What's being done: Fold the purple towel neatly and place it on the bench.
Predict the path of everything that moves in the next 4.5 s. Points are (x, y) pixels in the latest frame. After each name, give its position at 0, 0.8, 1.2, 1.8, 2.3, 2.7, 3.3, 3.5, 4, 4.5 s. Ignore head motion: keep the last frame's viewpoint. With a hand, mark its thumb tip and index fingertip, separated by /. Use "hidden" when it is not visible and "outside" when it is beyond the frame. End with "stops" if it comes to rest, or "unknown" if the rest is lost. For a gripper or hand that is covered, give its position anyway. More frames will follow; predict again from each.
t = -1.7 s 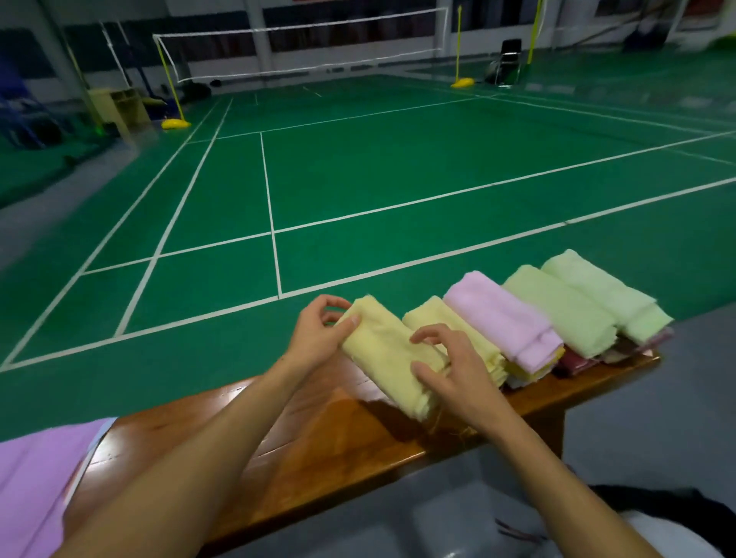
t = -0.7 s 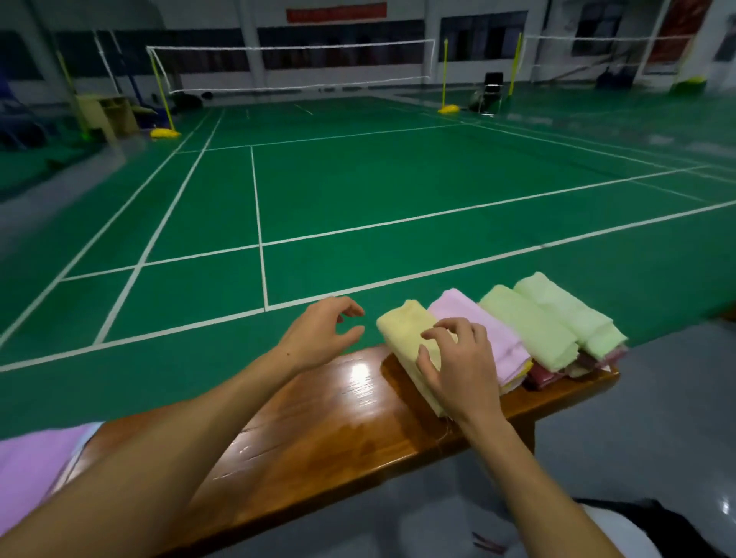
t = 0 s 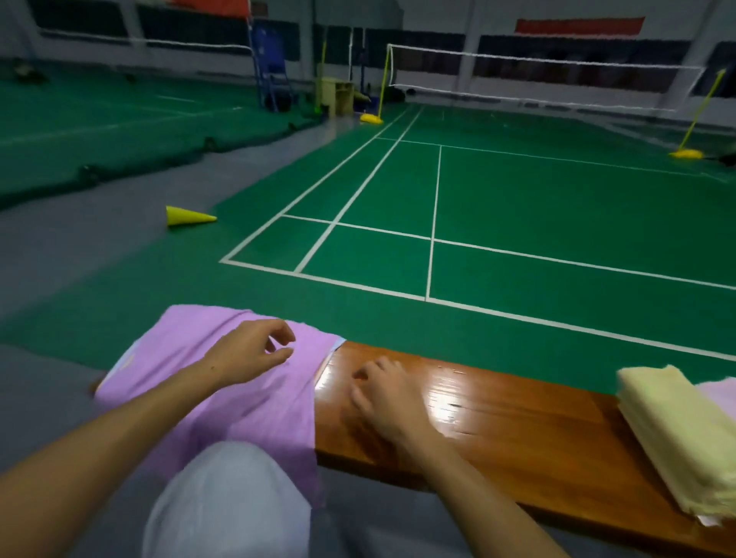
purple towel: (230, 397) (239, 381) (393, 417) (498, 443) (508, 447) (523, 418) (586, 355) (596, 384) (475, 415) (481, 429)
left hand: (290, 353)/(291, 346) (202, 362)/(196, 352) (350, 391)/(349, 367) (420, 404)/(419, 374) (423, 373)/(424, 356) (428, 302)/(425, 287) (462, 232)/(443, 235) (454, 229)/(444, 229) (405, 320)/(400, 323) (419, 362)/(425, 363)
right hand: (355, 384)/(358, 381) (338, 353)/(340, 357) (504, 368)/(508, 380) (577, 447)/(577, 438) (598, 415)/(603, 395) (642, 345)/(652, 334) outside outside (548, 357)/(555, 358) (549, 406)/(576, 401)

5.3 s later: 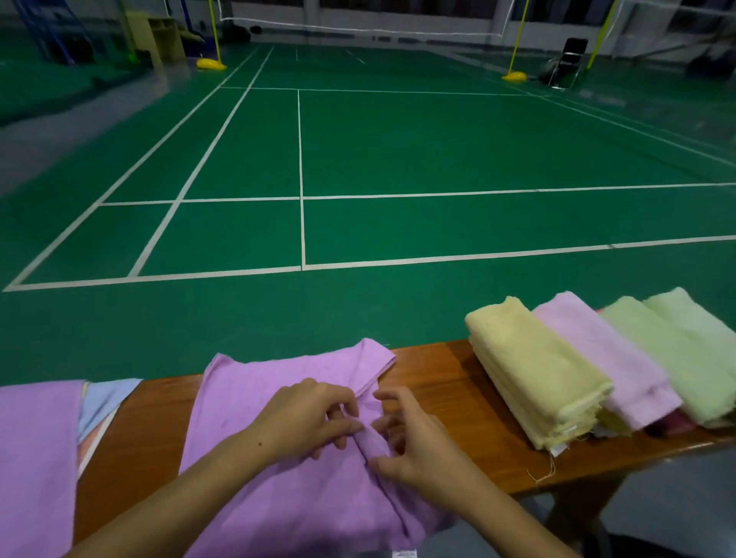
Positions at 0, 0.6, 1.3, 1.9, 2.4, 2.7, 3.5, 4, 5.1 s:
purple towel: (311, 466) (316, 470) (282, 442) (300, 438) (324, 417) (329, 343) (343, 444) (343, 425) (339, 471)
left hand: (365, 422)/(355, 420) (350, 440)/(337, 440) (317, 441)/(301, 429) (312, 378)/(287, 382) (281, 283)/(264, 277) (239, 225)/(223, 177) (277, 294)/(270, 281) (297, 329)/(294, 319) outside/(305, 522)
right hand: (365, 458)/(370, 400) (410, 451)/(404, 452) (353, 384)/(345, 376) (379, 352)/(374, 346) (391, 282)/(385, 279) (405, 215)/(390, 200) (386, 286)/(384, 272) (375, 322)/(372, 316) (377, 515)/(369, 507)

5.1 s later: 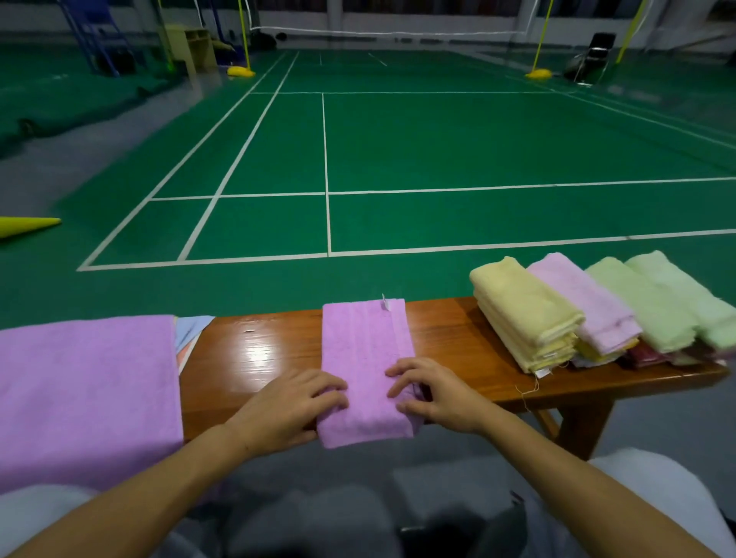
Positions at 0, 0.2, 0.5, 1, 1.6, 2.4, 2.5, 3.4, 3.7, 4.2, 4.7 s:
purple towel: (368, 370) (369, 367) (370, 348) (370, 347) (362, 340) (358, 342) (358, 342) (356, 345) (355, 342) (350, 347) (359, 348)
left hand: (329, 428)/(344, 402) (344, 412)/(349, 402) (338, 357)/(339, 357) (330, 341)/(331, 346) (317, 296)/(301, 291) (317, 335)/(321, 320) (328, 350)/(327, 336) (323, 333)/(324, 333) (321, 322)/(320, 316) (331, 340)/(323, 324) (343, 340)/(333, 333)
right hand: (396, 401)/(390, 397) (397, 401)/(390, 396) (370, 411)/(370, 382) (415, 373)/(401, 371) (400, 298)/(413, 284) (389, 345)/(392, 310) (384, 351)/(381, 327) (384, 339)/(386, 340) (385, 322)/(396, 305) (375, 343)/(375, 324) (371, 360)/(377, 327)

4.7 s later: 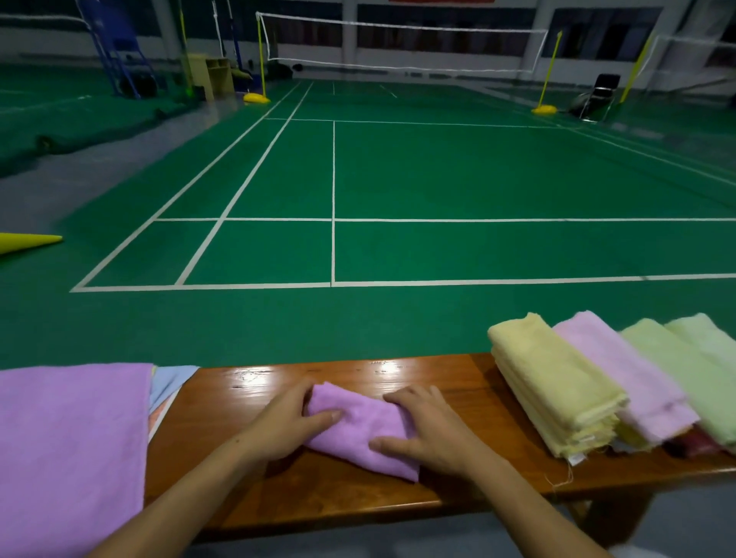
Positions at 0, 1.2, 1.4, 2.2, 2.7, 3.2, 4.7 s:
purple towel: (360, 429) (494, 369) (572, 360) (640, 353) (686, 358) stops
purple towel: (71, 451) (71, 451) (71, 451) (71, 451) (71, 451) (71, 451) (367, 450)
left hand: (342, 412)/(330, 400) (488, 335)/(476, 313) (583, 323)/(564, 300) (670, 320)/(667, 299) (467, 321)/(465, 319) (84, 417)/(84, 421) (315, 424)/(311, 387)
right hand: (374, 439)/(382, 393) (569, 395)/(561, 370) (666, 394)/(655, 372) (727, 364)/(716, 358) (539, 342)/(538, 332) (181, 434)/(197, 431) (459, 397)/(478, 409)

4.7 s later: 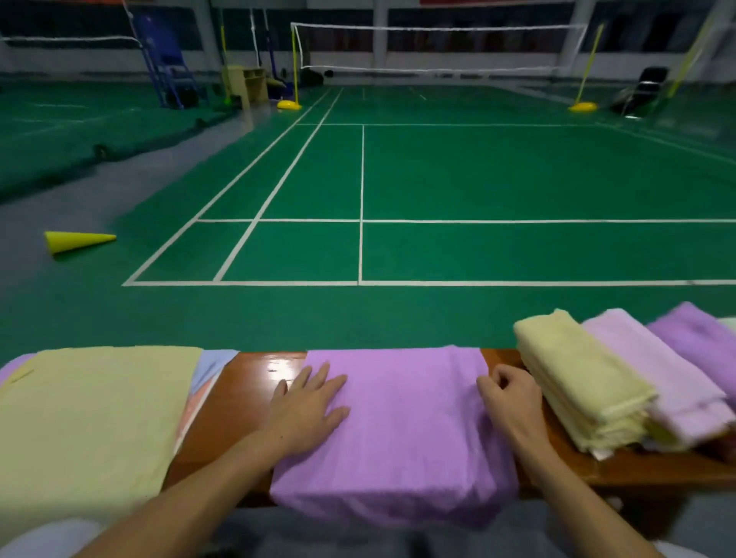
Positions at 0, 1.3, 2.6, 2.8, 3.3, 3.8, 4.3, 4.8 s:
purple towel: (393, 431) (380, 456) (404, 399) (382, 430) (370, 420) (372, 432) (362, 435) (364, 439)
left hand: (345, 407)/(341, 374) (300, 369)/(296, 353) (206, 217)/(204, 200) (259, 243)/(249, 233) (298, 340)/(292, 328) (356, 381)/(354, 371) (399, 402)/(425, 383) (390, 424)/(397, 410)
right hand: (484, 388)/(502, 399) (493, 376)/(490, 351) (594, 241)/(584, 229) (527, 261)/(528, 262) (438, 330)/(444, 325) (458, 401)/(473, 387) (401, 395)/(423, 363) (437, 447)/(438, 446)

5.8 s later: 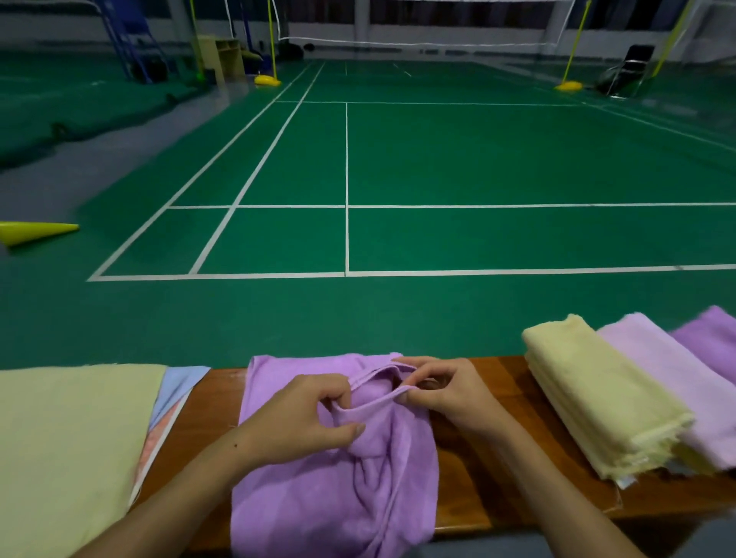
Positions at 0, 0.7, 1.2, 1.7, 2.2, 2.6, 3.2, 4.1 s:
purple towel: (336, 460) (382, 435) (397, 395) outside (386, 434) (389, 452) (386, 463) (387, 460)
left hand: (357, 423)/(339, 419) (342, 310)/(303, 302) (332, 257)/(300, 218) (309, 278)/(295, 260) (339, 340)/(329, 338) (335, 350)/(336, 339) (341, 501)/(348, 488) (346, 539)/(348, 525)
right hand: (400, 398)/(402, 389) (435, 297)/(434, 268) (474, 252)/(485, 250) (492, 276)/(500, 255) (401, 341)/(407, 333) (425, 343)/(425, 337) (436, 502)/(426, 492) outside/(410, 521)

